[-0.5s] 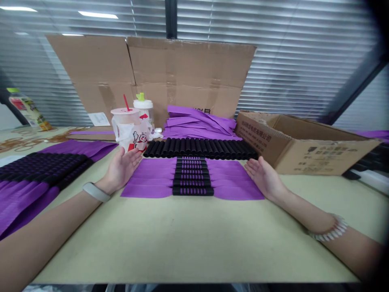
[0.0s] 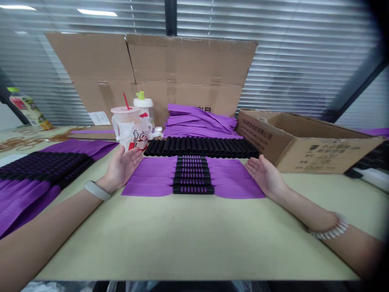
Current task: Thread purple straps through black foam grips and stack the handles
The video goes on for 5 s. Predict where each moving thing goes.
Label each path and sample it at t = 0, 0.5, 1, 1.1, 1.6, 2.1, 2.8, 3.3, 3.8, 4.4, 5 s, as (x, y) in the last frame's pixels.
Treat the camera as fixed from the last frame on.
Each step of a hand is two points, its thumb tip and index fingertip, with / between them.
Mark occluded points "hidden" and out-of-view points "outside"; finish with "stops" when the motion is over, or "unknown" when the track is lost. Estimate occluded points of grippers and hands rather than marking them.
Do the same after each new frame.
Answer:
left hand: (123, 145)/(142, 146) (124, 145)/(142, 147) (124, 145)/(142, 148) (124, 144)/(141, 148) (128, 140)/(144, 144) (129, 140)/(145, 144) (131, 139)/(146, 143) (165, 176)/(164, 157) (173, 190)/(173, 170) (173, 188)/(174, 169) (174, 195)/(173, 170)
right hand: (259, 155)/(247, 156) (258, 156)/(247, 157) (257, 155)/(247, 157) (258, 155)/(248, 156) (251, 150)/(243, 150) (249, 149)/(241, 151) (248, 149)/(239, 152) (228, 185)/(226, 160) (221, 195)/(216, 171) (220, 194)/(216, 171) (203, 197)/(198, 193)

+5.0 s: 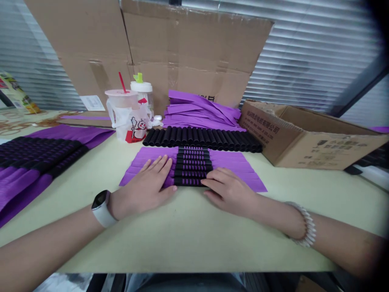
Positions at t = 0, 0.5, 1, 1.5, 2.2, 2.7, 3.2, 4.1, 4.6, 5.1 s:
right hand: (206, 190)/(200, 186) (207, 185)/(201, 183) (207, 185)/(202, 183) (185, 188)/(175, 174) (180, 185)/(172, 176) (179, 186)/(172, 176) (178, 185)/(171, 177) (178, 186)/(171, 177) (178, 186)/(172, 177) (185, 162)/(175, 156)

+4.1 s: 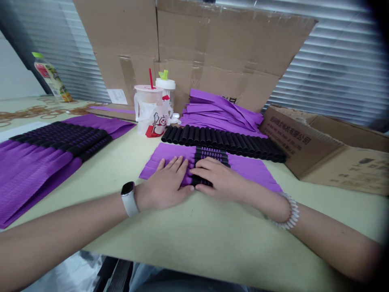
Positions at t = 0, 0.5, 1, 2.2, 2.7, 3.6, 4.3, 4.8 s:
right hand: (195, 185)/(189, 175) (195, 185)/(190, 175) (205, 162)/(195, 155) (201, 157)/(189, 156) (201, 155)/(190, 157) (215, 139)/(202, 131) (203, 156)/(190, 157) (203, 155)/(190, 154)

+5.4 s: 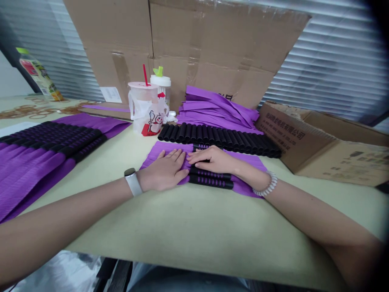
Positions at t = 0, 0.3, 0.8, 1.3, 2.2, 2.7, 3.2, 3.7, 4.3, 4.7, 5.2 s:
right hand: (195, 165)/(187, 166) (195, 165)/(187, 167) (195, 166)/(184, 166) (194, 166)/(184, 166) (196, 166)/(186, 167) (202, 158)/(191, 147) (195, 165)/(185, 163) (194, 165)/(187, 163) (194, 172)/(184, 174) (194, 172)/(185, 174) (197, 168)/(185, 163)

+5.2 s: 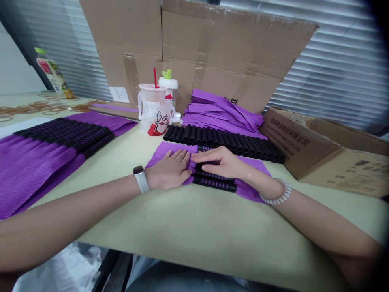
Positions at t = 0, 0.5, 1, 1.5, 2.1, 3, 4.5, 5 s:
left hand: (192, 170)/(191, 156) (190, 171)/(190, 154) (191, 168)/(190, 155) (203, 183)/(206, 163) (204, 183)/(207, 166) (203, 182)/(200, 152) (206, 180)/(203, 151) (205, 180)/(202, 153)
right hand: (201, 168)/(190, 164) (199, 182)/(188, 183) (210, 158)/(200, 152) (235, 193)/(228, 183) (232, 187)/(227, 183) (227, 187)/(231, 158) (226, 177)/(234, 148) (223, 176)/(228, 150)

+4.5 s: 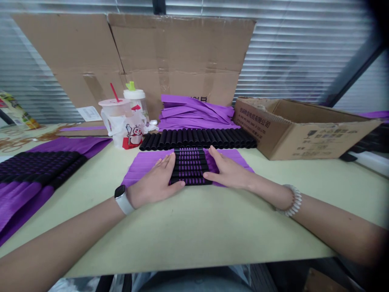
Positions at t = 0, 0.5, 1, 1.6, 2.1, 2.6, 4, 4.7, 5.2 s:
left hand: (183, 182)/(177, 154) (183, 182)/(178, 156) (184, 183)/(177, 154) (188, 167)/(178, 146) (186, 166)/(179, 148) (191, 179)/(190, 161) (173, 149)/(175, 152) (170, 151)/(175, 153) (173, 151)/(178, 153)
right hand: (202, 174)/(206, 145) (198, 175)/(202, 148) (197, 175)/(199, 150) (196, 167)/(198, 146) (194, 167)/(200, 146) (189, 184)/(191, 160) unknown

